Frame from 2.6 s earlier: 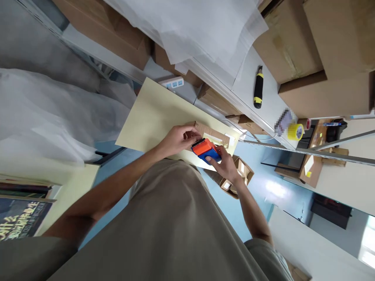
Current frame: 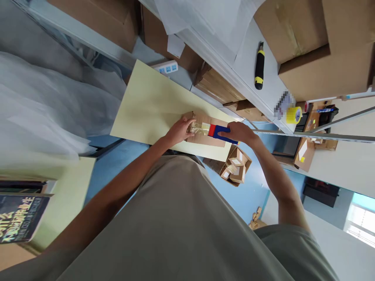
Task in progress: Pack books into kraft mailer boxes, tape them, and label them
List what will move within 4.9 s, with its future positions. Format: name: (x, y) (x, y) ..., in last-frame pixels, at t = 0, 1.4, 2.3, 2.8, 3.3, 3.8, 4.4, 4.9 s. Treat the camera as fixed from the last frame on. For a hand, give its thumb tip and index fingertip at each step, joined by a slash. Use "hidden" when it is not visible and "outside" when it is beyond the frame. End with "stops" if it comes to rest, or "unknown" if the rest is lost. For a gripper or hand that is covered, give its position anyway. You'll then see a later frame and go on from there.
orange and blue tape dispenser: (221, 133) (250, 143) (235, 143) (234, 139) (237, 135) (233, 128) (214, 141) (214, 155)
kraft mailer box: (205, 130) (208, 133) (208, 133) (208, 132) (212, 132) (201, 115) (190, 114) (190, 114)
left hand: (192, 134)/(196, 121) (200, 122)/(196, 124) (200, 122)/(195, 124) (201, 122)/(196, 124) (202, 125)/(198, 127) (183, 116)/(180, 114) (156, 128)/(154, 120) (210, 155)/(213, 151)
right hand: (218, 134)/(228, 134) (250, 144)/(250, 144) (237, 146)/(239, 144) (234, 142)/(236, 142) (239, 134)/(233, 138) (234, 130)/(226, 133) (213, 143)/(211, 144) (209, 161)/(209, 154)

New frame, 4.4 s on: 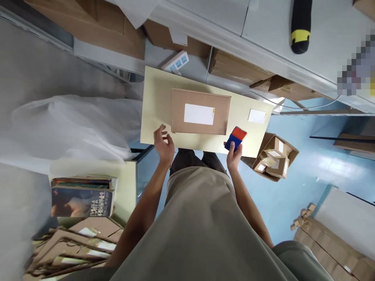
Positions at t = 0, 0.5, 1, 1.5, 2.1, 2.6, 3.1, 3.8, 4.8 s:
orange and blue tape dispenser: (236, 139) (235, 156) (245, 158) (243, 159) (239, 159) (249, 146) (244, 134) (245, 135) (234, 146)
kraft mailer box: (200, 113) (200, 113) (200, 113) (200, 113) (200, 113) (200, 113) (200, 113) (200, 113) (216, 119)
left hand: (169, 133)/(166, 125) (228, 158)/(232, 152) (240, 164)/(240, 159) (237, 164)/(237, 159) (229, 157)/(229, 158) (209, 146)/(208, 146) (205, 131)/(205, 132) (207, 131)/(206, 130) (216, 137)/(208, 133)
right hand: (233, 141)/(232, 141) (231, 162)/(232, 152) (241, 164)/(239, 154) (241, 165)/(240, 156) (239, 165)/(239, 154) (250, 151)/(252, 142) (243, 139)/(249, 131) (242, 140)/(248, 134) (234, 151)/(235, 144)

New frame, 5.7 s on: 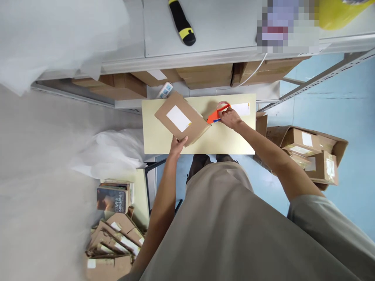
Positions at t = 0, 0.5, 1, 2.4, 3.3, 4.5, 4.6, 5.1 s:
orange and blue tape dispenser: (219, 114) (187, 146) hidden (200, 140) hidden outside (217, 0) (223, 7)
kraft mailer box: (182, 119) (175, 126) (174, 126) (173, 125) (173, 126) (169, 125) (169, 125) (175, 124)
left hand: (188, 137)/(182, 131) (176, 124)/(164, 118) (196, 119)/(183, 112) (194, 136)/(193, 128) (195, 144)/(195, 138) (202, 79)/(206, 64) (198, 94)/(202, 84) (179, 113)/(177, 107)
right hand: (220, 119)/(219, 112) (192, 148)/(190, 146) unknown

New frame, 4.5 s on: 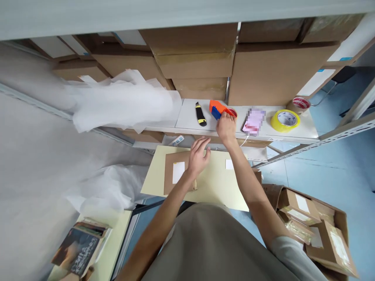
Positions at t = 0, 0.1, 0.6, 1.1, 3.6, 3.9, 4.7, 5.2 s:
kraft mailer box: (179, 173) (179, 173) (181, 171) (180, 173) (194, 166) (200, 166) stops
left hand: (208, 147)/(212, 139) (204, 154)/(208, 147) (187, 162)/(186, 157) (195, 155)/(190, 152) (179, 177)/(178, 174) (185, 182)/(183, 179) (206, 172)/(204, 160) unknown
right hand: (222, 119)/(222, 115) (221, 119)/(222, 112) (207, 178)/(207, 176) (200, 190)/(192, 194) unknown

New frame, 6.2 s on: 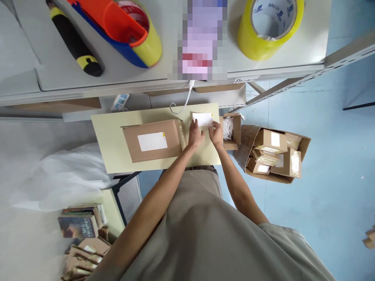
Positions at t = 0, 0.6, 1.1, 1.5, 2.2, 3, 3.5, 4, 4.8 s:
white shipping label: (202, 119) (207, 119) (207, 118) (208, 117) (208, 117) (208, 118) (209, 121) (242, 120) (190, 146)
left hand: (203, 131)/(197, 118) (209, 126)/(204, 119) (208, 126)/(205, 120) (207, 124)/(204, 118) (205, 119)/(204, 120) (205, 118)/(204, 120) (194, 122)/(196, 123) unknown
right hand: (210, 126)/(211, 122) (202, 124)/(202, 120) (204, 125)/(203, 123) (204, 126)/(202, 125) (201, 122)/(203, 122) (204, 122)/(203, 123) (214, 121)/(214, 124) (251, 122)/(250, 127) (189, 156)/(191, 153)

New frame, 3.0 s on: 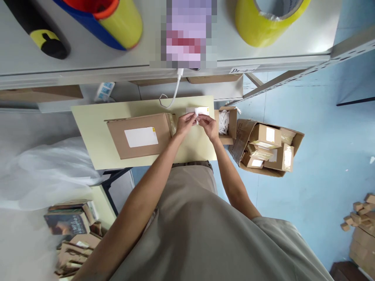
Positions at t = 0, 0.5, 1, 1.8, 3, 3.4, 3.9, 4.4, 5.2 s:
white shipping label: (202, 112) (203, 115) (237, 115) (181, 144) (116, 168) (127, 161) (141, 139) (144, 138) (144, 138)
left hand: (199, 113)/(197, 114) (187, 116)/(190, 117) unknown
right hand: (197, 117)/(196, 118) (209, 115)/(209, 118) (247, 118)/(246, 123) (180, 155)/(183, 151) (131, 173)/(148, 169) (131, 173)/(149, 170) (153, 141)/(160, 148) (161, 141)/(163, 143) (160, 142)/(163, 143)

